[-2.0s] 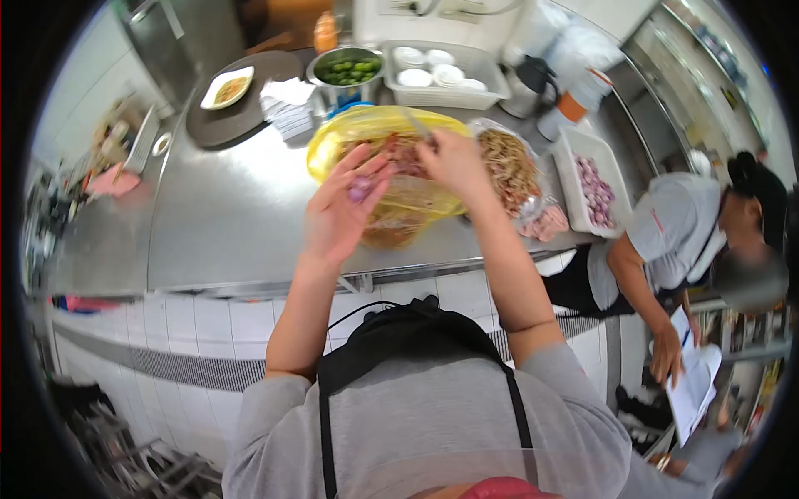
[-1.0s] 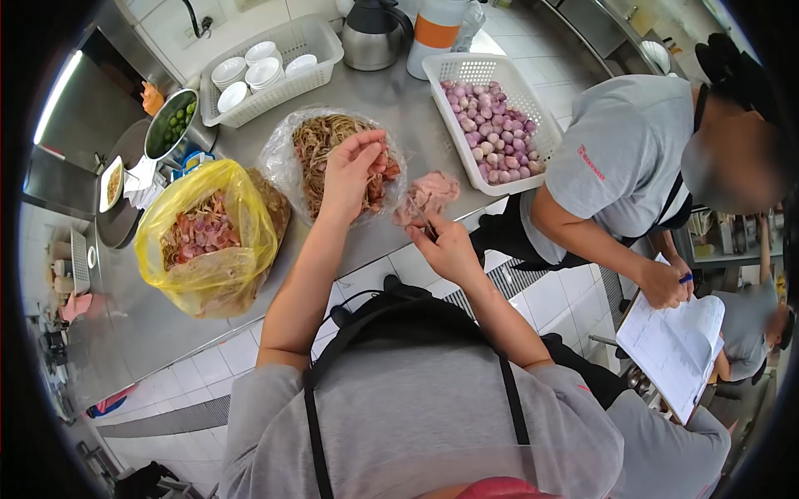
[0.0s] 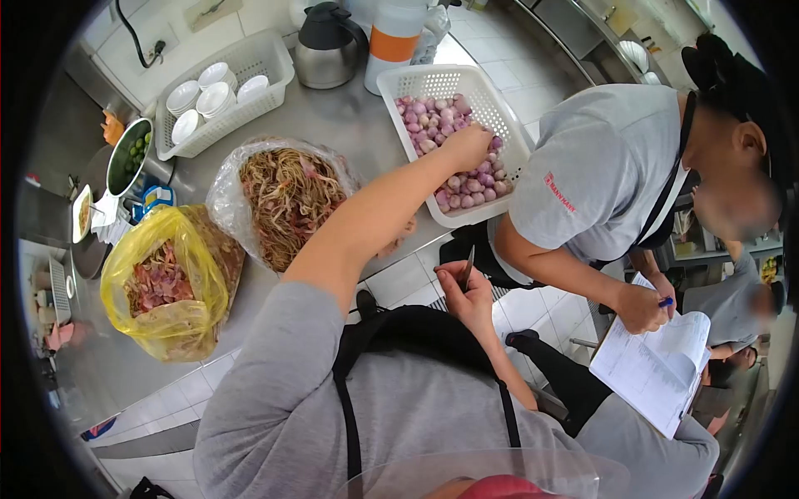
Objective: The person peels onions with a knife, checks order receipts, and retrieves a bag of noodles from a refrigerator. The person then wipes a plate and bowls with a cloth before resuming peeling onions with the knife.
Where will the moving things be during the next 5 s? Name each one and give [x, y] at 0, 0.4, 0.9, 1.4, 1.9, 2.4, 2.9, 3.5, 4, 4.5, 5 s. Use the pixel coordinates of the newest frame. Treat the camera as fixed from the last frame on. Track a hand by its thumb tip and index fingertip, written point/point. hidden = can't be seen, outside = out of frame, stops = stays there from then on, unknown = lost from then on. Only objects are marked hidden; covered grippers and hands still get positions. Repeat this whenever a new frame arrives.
black-handled paring knife: [468, 271] [415, 227] [275, 257] [212, 296] [157, 300] [145, 288] [449, 133] [335, 261] [302, 258] [289, 245] [284, 241]
peeled purple shallot: [487, 142] [381, 170] [245, 239] [170, 285] [116, 330] [147, 312] [437, 150] hidden hidden hidden hidden
left hand: [485, 155]/[488, 146] [374, 176]/[376, 155] [255, 247]/[237, 223] [160, 299]/[158, 268] [111, 340]/[105, 318] [154, 322]/[118, 305] [325, 245]/[329, 237] [290, 227]/[282, 203] [269, 222]/[267, 205] [259, 219]/[259, 200] [256, 209]/[261, 195]
right hand: [440, 273]/[437, 273] [418, 222]/[416, 183] [272, 264]/[255, 223] [201, 292]/[182, 265] [143, 304]/[139, 281] [143, 322]/[147, 304] [432, 137]/[462, 120] [330, 240]/[314, 225] [291, 233]/[280, 217] [280, 219]/[278, 223] [279, 210]/[275, 222]

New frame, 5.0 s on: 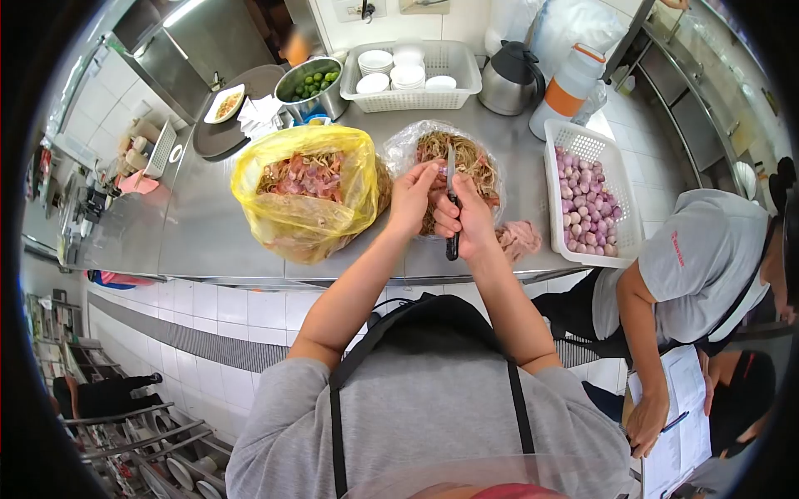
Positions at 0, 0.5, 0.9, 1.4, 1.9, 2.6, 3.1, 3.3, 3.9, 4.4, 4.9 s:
black-handled paring knife: [452, 200] [448, 176] [309, 200] [284, 195] [283, 195] [294, 205] [313, 202] [303, 199] [321, 190] [301, 181] [295, 184]
small shallot: [439, 175] [374, 164] [283, 171] [275, 173] [260, 172] [266, 171] [271, 174] [275, 171] [285, 169] [283, 171] [276, 173]
left hand: [436, 167]/[441, 161] [368, 163]/[371, 142] [277, 171]/[276, 154] [265, 177]/[271, 157] [255, 181]/[258, 161] [258, 178]/[263, 160] [268, 182]/[273, 160] [275, 177]/[275, 160] [277, 175]/[286, 151] [282, 177]/[283, 156] [277, 182]/[279, 157]
right hand: [461, 174]/[452, 182] [459, 148]/[439, 148] [298, 188]/[294, 164] [279, 169]/[279, 178] [280, 171]/[280, 180] [281, 189]/[276, 167] [297, 188]/[296, 160] [296, 191]/[295, 163] [313, 184]/[308, 155] [301, 191]/[293, 162] [295, 194]/[290, 163]

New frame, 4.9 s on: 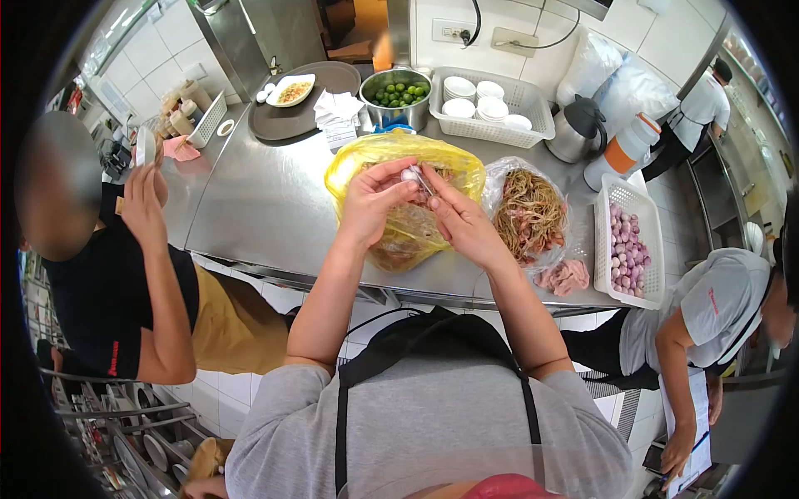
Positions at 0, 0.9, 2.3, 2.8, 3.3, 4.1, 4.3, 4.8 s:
black-handled paring knife: [431, 192] [455, 211] [444, 203] [436, 170] [417, 169] [421, 162] [426, 166] [525, 228]
small shallot: [409, 176] [401, 177] [389, 174] [362, 170] [370, 168] [370, 169] [370, 173] [502, 221]
left hand: [411, 185]/[413, 161] [394, 181]/[399, 161] [382, 181]/[392, 159] [347, 172]/[366, 160] [352, 172]/[374, 162] [358, 173]/[371, 160] [370, 182]/[366, 159] [485, 227]/[492, 190]
right hand: [433, 202]/[425, 169] [450, 191]/[440, 167] [438, 186]/[425, 163] [428, 178]/[436, 165] [392, 182]/[397, 181] [401, 178]/[412, 179] [417, 181]/[432, 177] [497, 226]/[501, 220]

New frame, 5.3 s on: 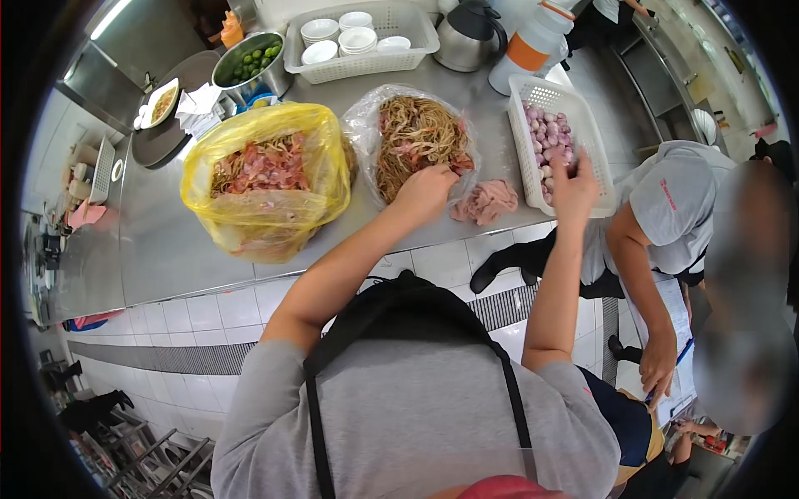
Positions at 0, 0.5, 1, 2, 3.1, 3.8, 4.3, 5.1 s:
black-handled paring knife: [573, 157] [517, 172] [428, 200] [436, 174] [255, 212] [235, 196] [228, 207] [249, 209]
small shallot: hidden [463, 161] [404, 153] [413, 147] [222, 181] [196, 172] stops
left hand: [447, 187]/[455, 179] [458, 181]/[459, 169] [402, 155]/[400, 142] [408, 145]/[411, 131] [229, 188]/[213, 172] [194, 181]/[197, 161] stops
right hand: [557, 153]/[571, 148] [499, 173]/[507, 159] [428, 174]/[415, 160] [439, 152]/[432, 156] [236, 188]/[229, 181] [225, 175]/[220, 172] [208, 189]/[210, 157] [232, 189]/[236, 154]

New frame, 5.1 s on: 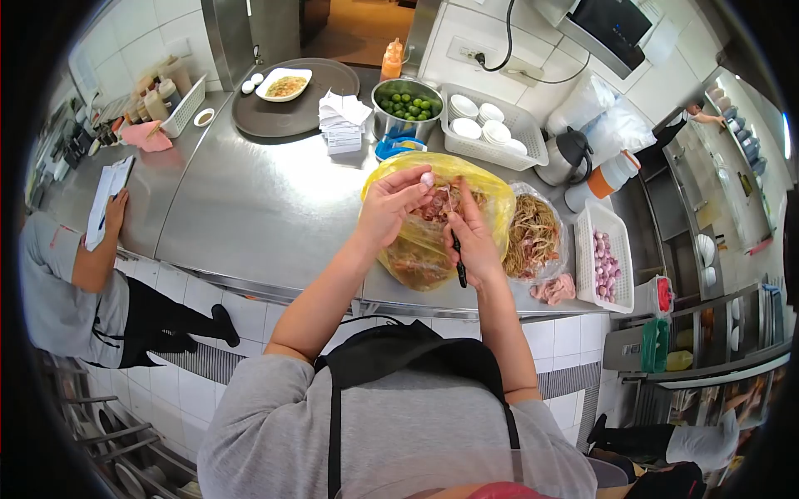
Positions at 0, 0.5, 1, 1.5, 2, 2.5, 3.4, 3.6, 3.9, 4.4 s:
black-handled paring knife: [456, 235] [453, 231] [463, 233] [456, 229] [454, 232] [458, 229] [472, 234] [473, 235] [497, 225] [486, 186]
small shallot: [427, 180] [439, 181] [432, 179] [442, 183] [442, 183] [433, 180] [416, 167] [415, 168] [414, 175] [409, 179]
left hand: [421, 183]/[427, 169] [435, 184]/[439, 171] [423, 178]/[433, 167] [436, 185]/[443, 172] [437, 187]/[439, 173] [428, 180]/[436, 167] [407, 169]/[412, 157] [407, 169]/[414, 155] [412, 176]/[411, 159] [410, 186]/[407, 163]
right hand: [454, 212]/[455, 186] [451, 207]/[448, 184] [463, 207]/[463, 182] [460, 205]/[454, 180] [455, 209]/[452, 182] [461, 208]/[457, 183] [477, 217]/[472, 187] [480, 219]/[474, 188] [504, 201]/[498, 174] [475, 190]/[485, 191]

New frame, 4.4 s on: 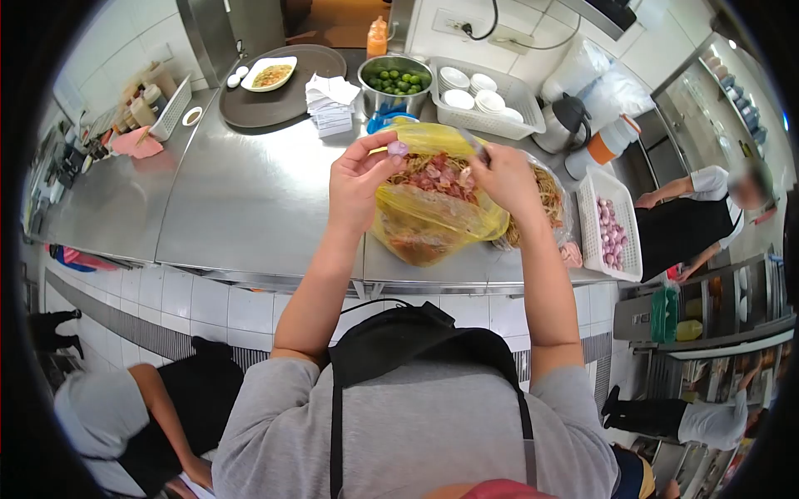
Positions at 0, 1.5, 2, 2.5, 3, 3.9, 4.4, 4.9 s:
black-handled paring knife: [481, 153] [619, 214] [594, 234] [553, 239] [554, 228] [554, 221] [519, 208] [522, 203]
small shallot: [398, 150] [614, 212] hidden hidden hidden hidden hidden hidden
small shallot: hidden hidden [551, 209] [543, 202] [542, 197] [538, 177] [493, 175] [488, 169]
left hand: [399, 157]/[394, 135] [558, 235]/[561, 234] [549, 222]/[551, 213] [543, 199]/[540, 192] [543, 194]/[542, 188] [539, 186]/[534, 166] [491, 180]/[492, 167] [491, 179]/[484, 155]
right hand: [469, 159]/[481, 159] [610, 213]/[615, 211] [587, 230]/[589, 227] [561, 221]/[546, 207] [562, 211]/[555, 206] [559, 211]/[541, 183] [522, 186]/[513, 185] [527, 180]/[518, 181]

